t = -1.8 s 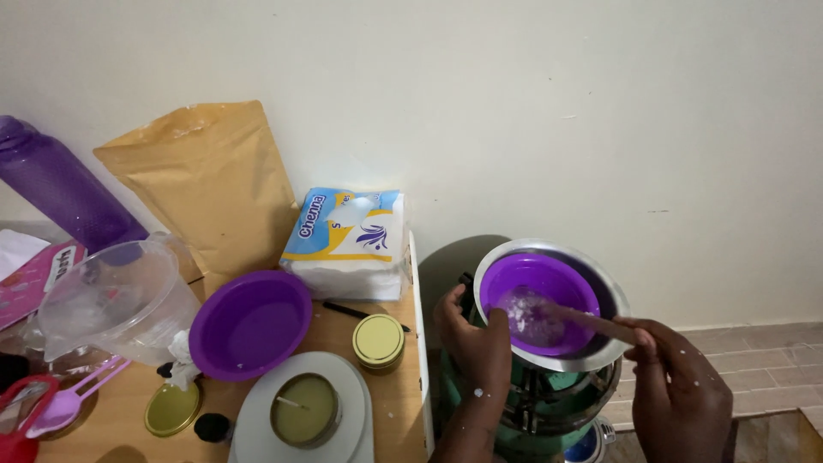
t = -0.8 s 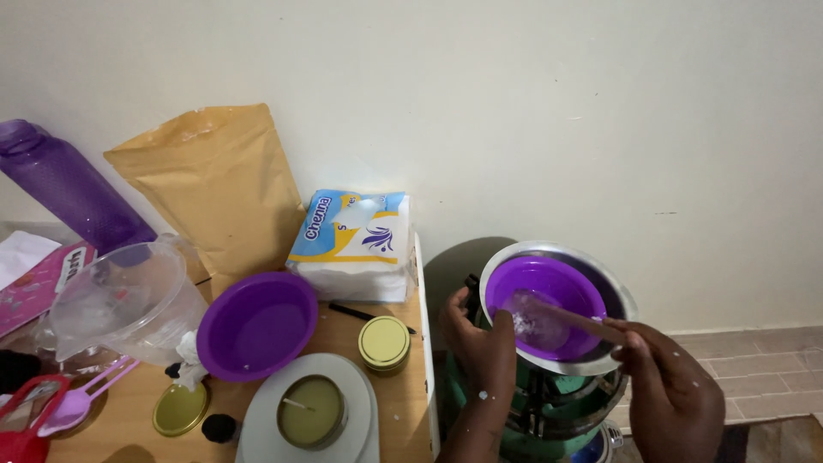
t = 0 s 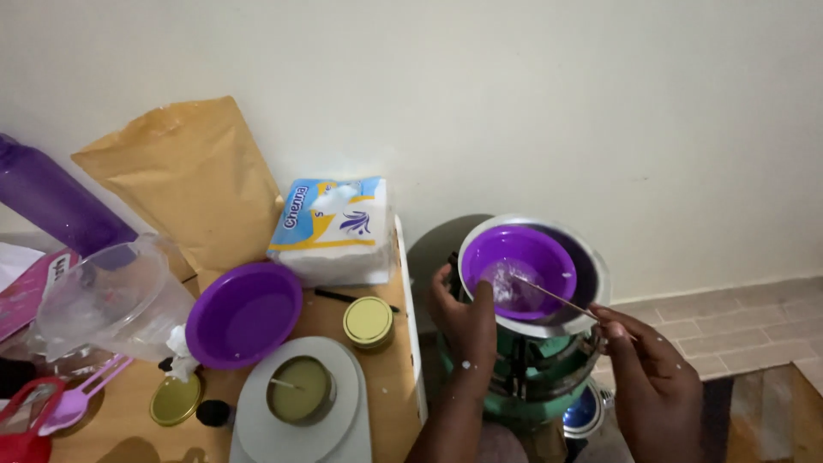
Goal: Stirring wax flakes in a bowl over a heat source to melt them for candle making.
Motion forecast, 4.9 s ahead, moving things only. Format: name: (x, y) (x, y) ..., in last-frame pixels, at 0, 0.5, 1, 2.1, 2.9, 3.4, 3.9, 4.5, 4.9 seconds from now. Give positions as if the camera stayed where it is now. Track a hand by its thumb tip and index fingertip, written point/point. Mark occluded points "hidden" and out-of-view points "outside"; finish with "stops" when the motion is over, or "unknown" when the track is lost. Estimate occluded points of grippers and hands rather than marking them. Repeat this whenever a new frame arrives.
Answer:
wooden stirring stick: (557, 298) (552, 313) (570, 336) (579, 320) (556, 305) (554, 288) (572, 315) (577, 303) (577, 306)
left hand: (481, 284)/(449, 267) (499, 293)/(466, 266) (529, 315)/(518, 308) (500, 304)/(448, 274) (487, 304)/(451, 272) (486, 299)/(456, 269) (491, 300)/(447, 274) stops
right hand: (613, 326)/(600, 311) (598, 351)/(589, 328) (608, 354)/(593, 337) (610, 324)/(612, 314) (593, 319)/(580, 304) (600, 310)/(588, 297) (616, 315)/(601, 306) (617, 315)/(607, 304) (607, 319)/(599, 304)

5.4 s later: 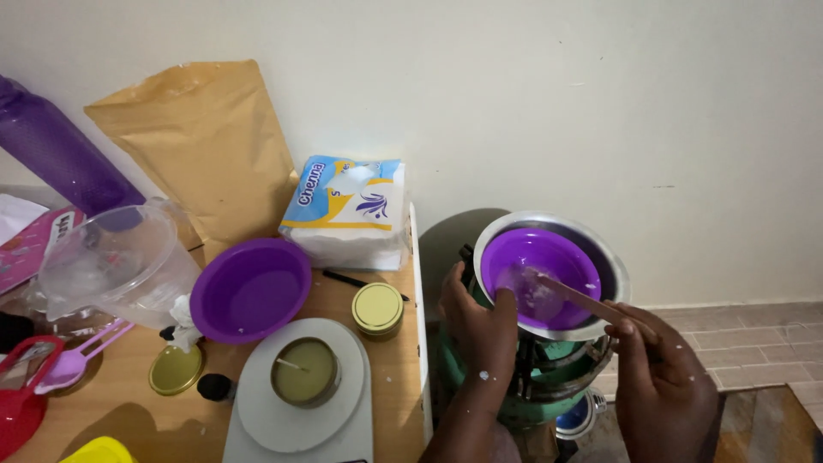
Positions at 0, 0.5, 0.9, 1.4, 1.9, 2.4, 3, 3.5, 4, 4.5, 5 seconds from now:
wooden stirring stick: (593, 305) (607, 314) (585, 315) (589, 296) (594, 306) (597, 300) (606, 296) (604, 299) (588, 308) (576, 302) (597, 306)
right hand: (627, 321)/(618, 309) (641, 328)/(631, 313) (626, 318)/(607, 308) (611, 316)/(601, 298) (633, 326)/(626, 313) (643, 316)/(631, 310) (646, 315)/(639, 306) (644, 321)/(638, 310) (630, 320)/(620, 310) (611, 320)/(604, 308) (636, 322)/(629, 314)

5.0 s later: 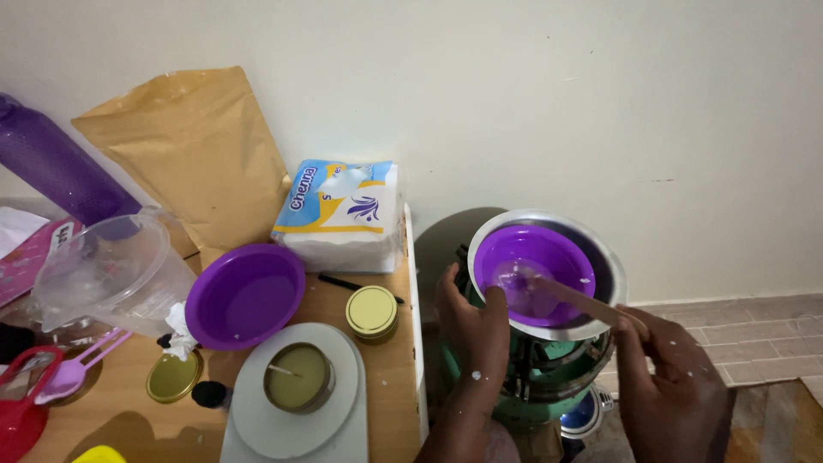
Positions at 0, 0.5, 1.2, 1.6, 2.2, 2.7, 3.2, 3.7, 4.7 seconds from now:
wooden stirring stick: (588, 305) (566, 296) (585, 316) (653, 307) (607, 316) (573, 312) (591, 308) stops
right hand: (626, 320)/(620, 312) (601, 322)/(599, 310) (628, 326)/(627, 319) (710, 325)/(701, 312) (662, 316)/(656, 320) (614, 325)/(611, 315) (633, 321)/(630, 317) (633, 320)/(631, 314) (626, 321)/(621, 316)

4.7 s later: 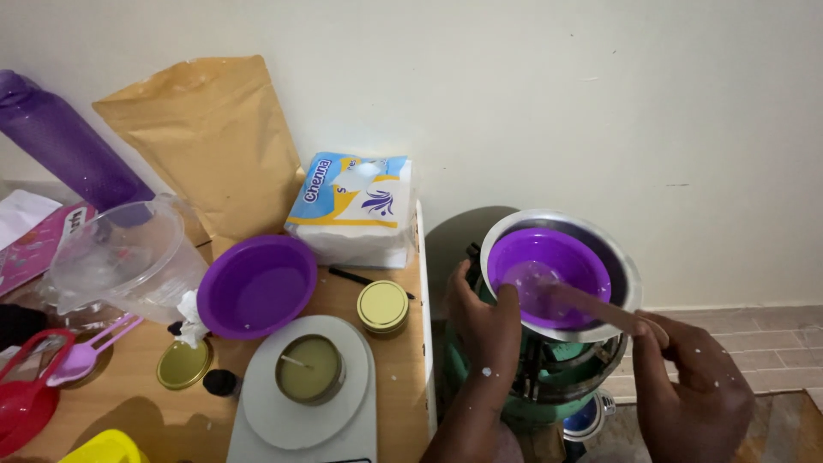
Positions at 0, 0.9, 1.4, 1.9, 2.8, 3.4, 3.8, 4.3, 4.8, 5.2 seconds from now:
wooden stirring stick: (604, 311) (595, 316) (588, 319) (601, 307) (576, 307) (604, 317) (595, 304) (605, 309) (604, 307) (584, 305)
right hand: (646, 323)/(640, 319) (639, 331)/(635, 323) (631, 333)/(626, 324) (633, 329)/(631, 320) (613, 329)/(606, 320) (641, 328)/(635, 328) (626, 325)/(620, 314) (637, 326)/(632, 317) (637, 324)/(632, 318) (618, 322)/(614, 314)

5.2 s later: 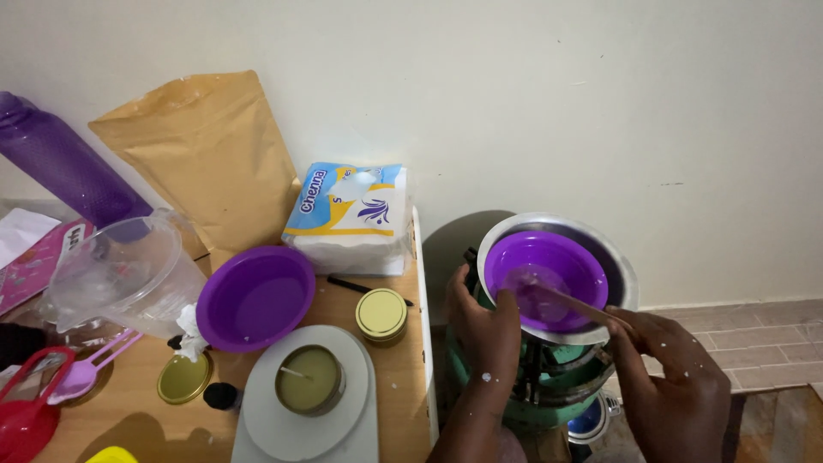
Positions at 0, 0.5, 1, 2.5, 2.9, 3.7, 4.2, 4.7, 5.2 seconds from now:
wooden stirring stick: (580, 307) (580, 301) (586, 302) (607, 317) (599, 313) (591, 312) (582, 297) (592, 292) (608, 312)
right hand: (614, 324)/(610, 316) (615, 320)/(608, 307) (621, 322)/(611, 309) (654, 317)/(649, 304) (641, 315)/(634, 302) (631, 317)/(627, 308) (613, 313)/(608, 295) (621, 312)/(617, 295) (645, 318)/(641, 313)

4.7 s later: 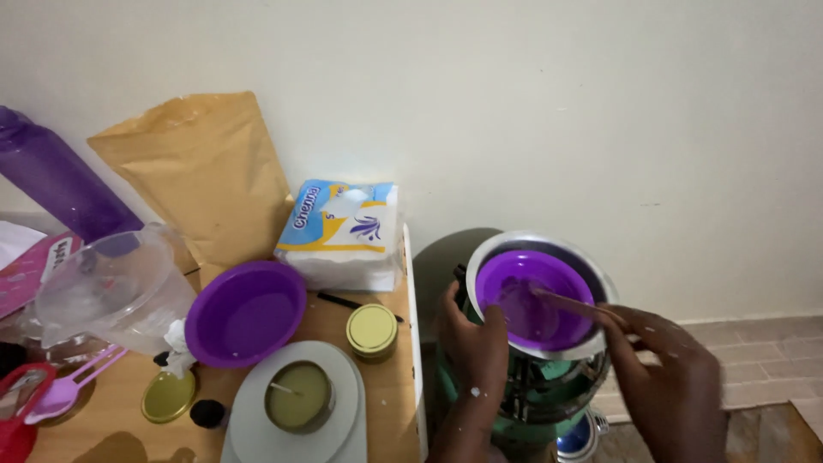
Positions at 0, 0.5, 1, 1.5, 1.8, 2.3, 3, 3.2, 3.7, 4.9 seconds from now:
wooden stirring stick: (576, 306) (591, 326) (574, 326) (556, 309) (562, 323) (569, 314) (561, 305) (574, 329) (564, 306) (584, 323)
right hand: (603, 326)/(600, 309) (626, 331)/(622, 326) (612, 333)/(609, 318) (591, 324)/(586, 311) (595, 328)/(590, 317) (593, 327)/(594, 315) (585, 326)/(583, 305) (614, 331)/(611, 322) (590, 324)/(593, 309) (621, 327)/(620, 330)

